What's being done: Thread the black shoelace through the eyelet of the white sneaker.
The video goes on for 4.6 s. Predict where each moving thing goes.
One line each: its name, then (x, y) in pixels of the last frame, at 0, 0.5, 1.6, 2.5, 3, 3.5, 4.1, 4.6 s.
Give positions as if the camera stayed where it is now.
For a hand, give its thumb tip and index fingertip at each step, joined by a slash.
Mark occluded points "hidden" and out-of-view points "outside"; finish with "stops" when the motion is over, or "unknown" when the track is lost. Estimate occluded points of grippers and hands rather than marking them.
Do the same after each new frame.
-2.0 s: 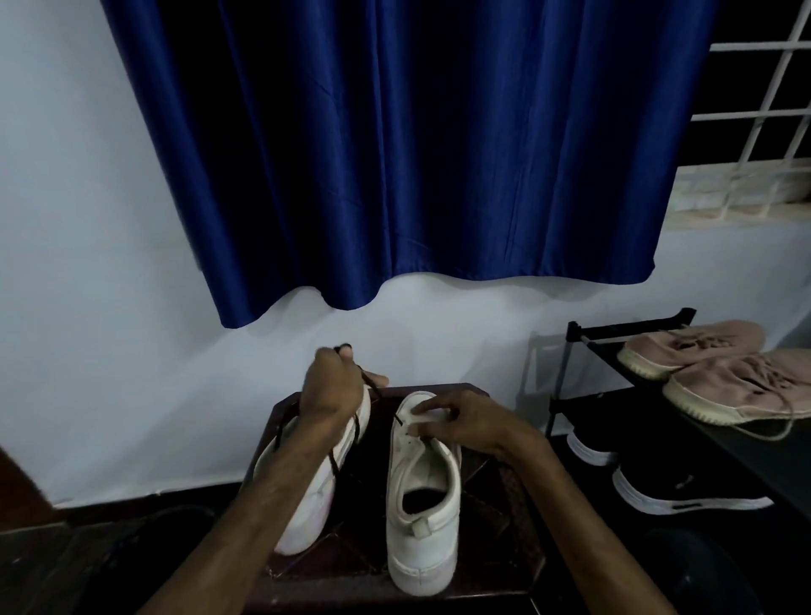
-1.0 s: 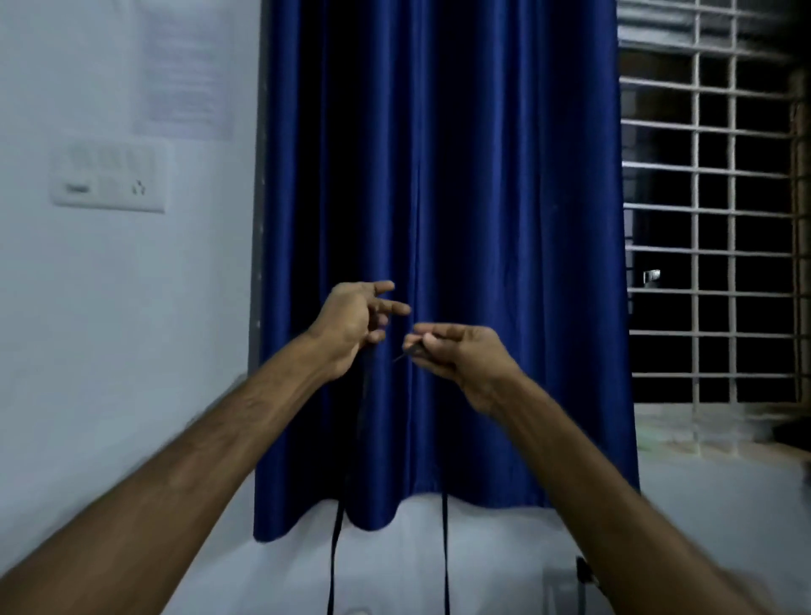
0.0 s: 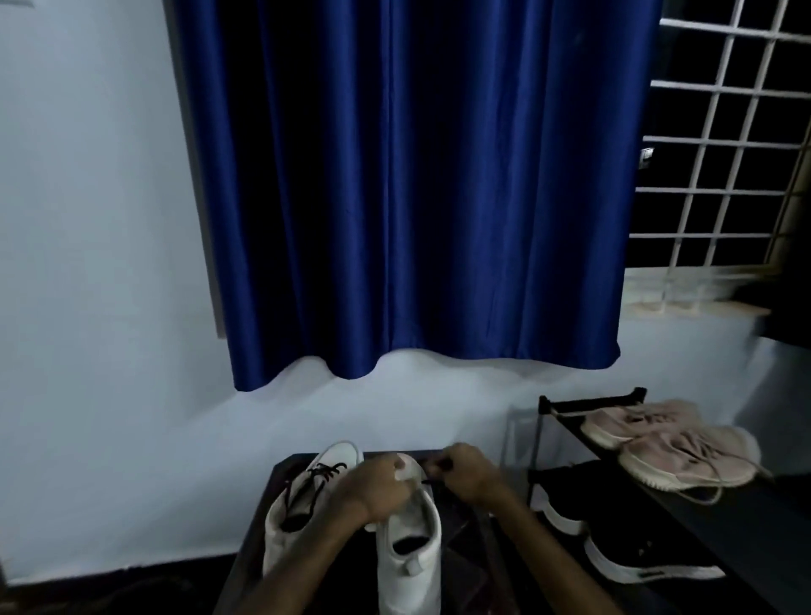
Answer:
black shoelace: (426, 477) (432, 485) (422, 315) (405, 486) (425, 486) (409, 487) (389, 258) (406, 166)
left hand: (420, 480)/(408, 467) (399, 478)/(398, 481) outside (374, 398)/(375, 399) (406, 482)/(395, 488) (358, 394)/(378, 394) outside outside
right hand: (433, 475)/(427, 480) (455, 486)/(457, 476) outside (450, 434)/(436, 438) (439, 486)/(446, 491) (455, 387)/(443, 375) outside outside

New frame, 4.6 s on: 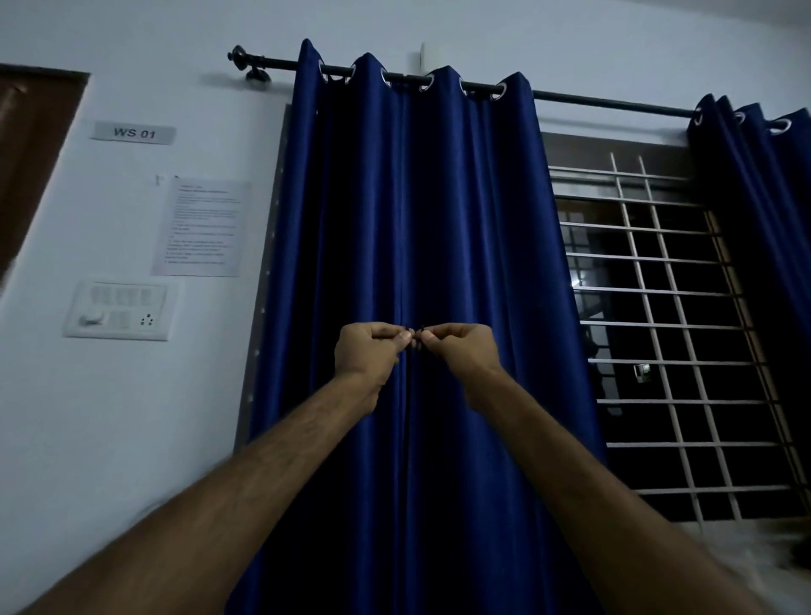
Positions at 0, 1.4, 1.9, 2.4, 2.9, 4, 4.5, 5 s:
black shoelace: (411, 495) outside outside outside outside outside outside outside
left hand: (407, 333)/(409, 331) (338, 424)/(332, 419) outside outside outside outside outside outside
right hand: (423, 334)/(420, 334) (476, 387)/(464, 386) outside outside outside outside outside outside

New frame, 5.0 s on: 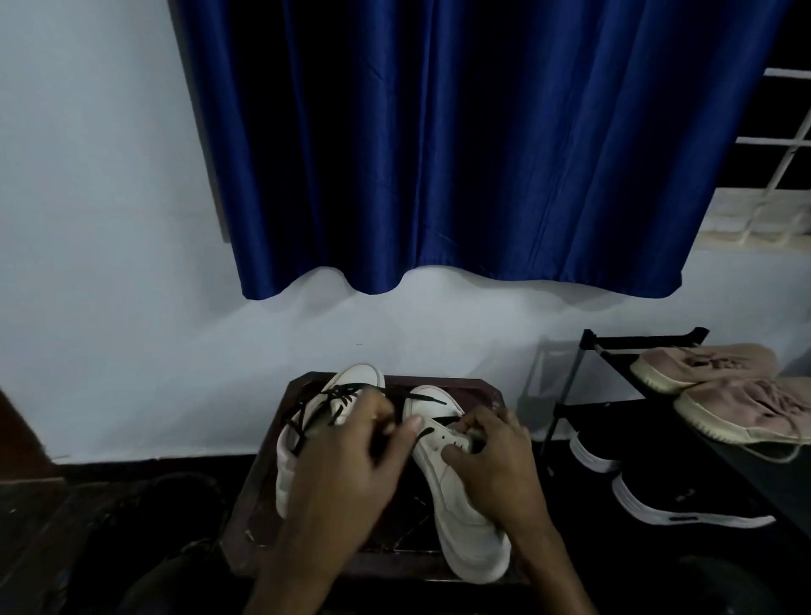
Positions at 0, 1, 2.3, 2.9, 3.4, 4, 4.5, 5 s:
white sneaker: (454, 487) (457, 485) (462, 485) (462, 485) (463, 483) (473, 486) stops
black shoelace: (424, 427) (420, 433) (428, 374) (345, 390) (421, 428) (463, 413) stops
left hand: (423, 421)/(395, 429) (421, 482)/(410, 495) (410, 488)/(396, 460) (265, 171)/(300, 187) (431, 309)/(440, 311) (461, 420)/(462, 422) (451, 418)/(443, 427) (459, 414)/(455, 420)
right hand: (441, 449)/(456, 435) (443, 419)/(456, 413) (408, 184)/(421, 181) (438, 291)/(440, 296) (451, 421)/(463, 424) (493, 407)/(511, 439) (493, 412)/(502, 440) (494, 415)/(499, 438)

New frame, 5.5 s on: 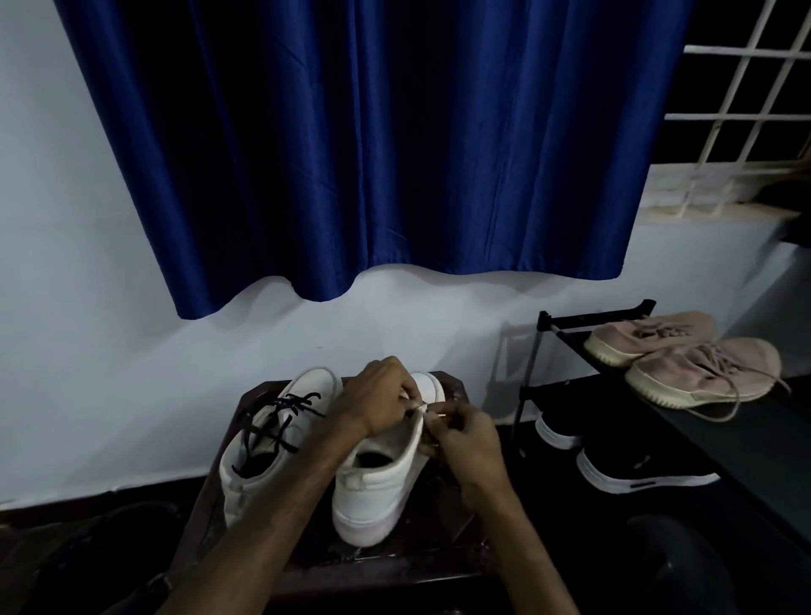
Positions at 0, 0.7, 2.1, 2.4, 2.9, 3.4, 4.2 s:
black shoelace: (423, 408) (442, 432) (434, 420) (439, 432) (438, 428) (432, 428) (427, 421)
left hand: (416, 399)/(419, 401) (427, 423)/(428, 416) (436, 433)/(425, 414) (425, 430)/(426, 411) (430, 433)/(416, 379) (427, 432)/(407, 381) (419, 427)/(388, 379)
right hand: (431, 414)/(427, 416) (457, 448)/(463, 462) (431, 427)/(449, 442) (461, 480)/(479, 495) (478, 500)/(486, 506) (455, 477)/(465, 481) (454, 461)/(469, 465)

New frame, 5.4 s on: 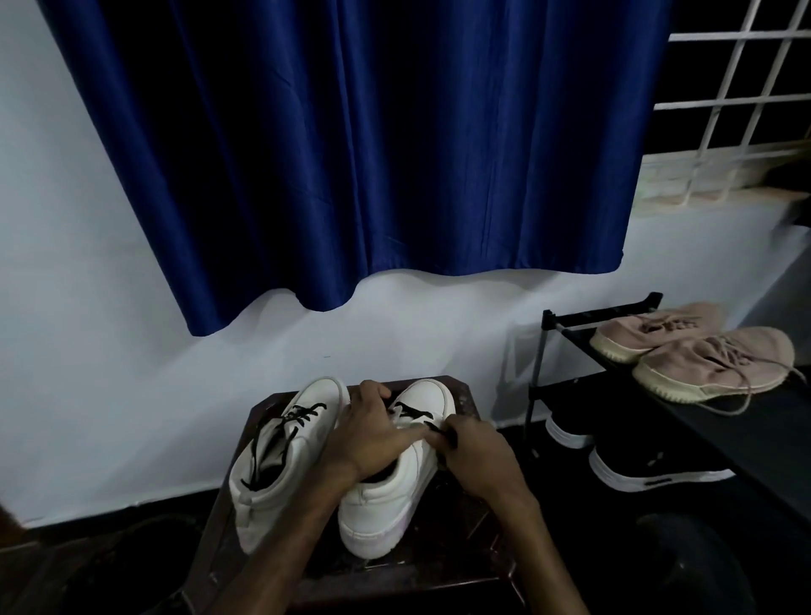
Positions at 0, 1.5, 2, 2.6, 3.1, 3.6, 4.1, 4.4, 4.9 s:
white sneaker: (394, 472) (408, 469) stops
black shoelace: (423, 418) (402, 409) (408, 409) (448, 318) (402, 393) (401, 403) (401, 396) (388, 407) (381, 409)
left hand: (437, 424)/(390, 402) (364, 406)/(374, 417) (334, 373)/(340, 369) (352, 268)/(373, 298) (392, 326)/(380, 336) (411, 360)/(391, 351) (413, 427)/(397, 422) (370, 421)/(379, 423) (367, 425)/(377, 429)
right hand: (421, 430)/(443, 441) (442, 397)/(457, 408) (463, 302)/(451, 295) (479, 195)/(480, 146) (445, 316)/(446, 311) (411, 367)/(404, 371) (405, 389)/(404, 398) (391, 399)/(396, 405) (391, 405)/(393, 411)

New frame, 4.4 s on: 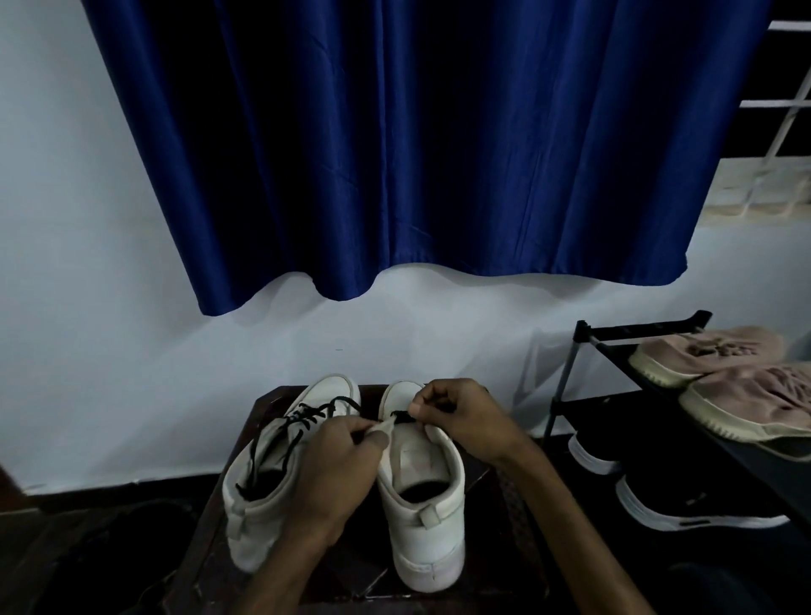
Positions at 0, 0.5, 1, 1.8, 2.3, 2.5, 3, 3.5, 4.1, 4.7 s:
white sneaker: (422, 488) (418, 488) (421, 488) (443, 493) stops
black shoelace: (403, 416) (395, 418) (393, 420) (408, 428) (405, 430) (406, 431) (396, 431) (324, 435) (418, 428) (413, 456)
left hand: (383, 431)/(392, 434) (379, 435)/(389, 441) (389, 432)/(389, 441) (396, 454)/(408, 457) (402, 427)/(395, 434) (399, 448)/(405, 459) (395, 442)/(378, 440) (196, 346)/(202, 402) (419, 460)/(395, 459) (396, 511)/(384, 530)
right hand: (408, 408)/(412, 415) (406, 414)/(408, 421) (396, 424)/(400, 427) (399, 469)/(430, 462) (421, 463)/(427, 462) (422, 461)/(427, 451) (416, 445)/(449, 430) (437, 443)/(468, 430) (439, 444)/(466, 433) (451, 451)/(468, 438)

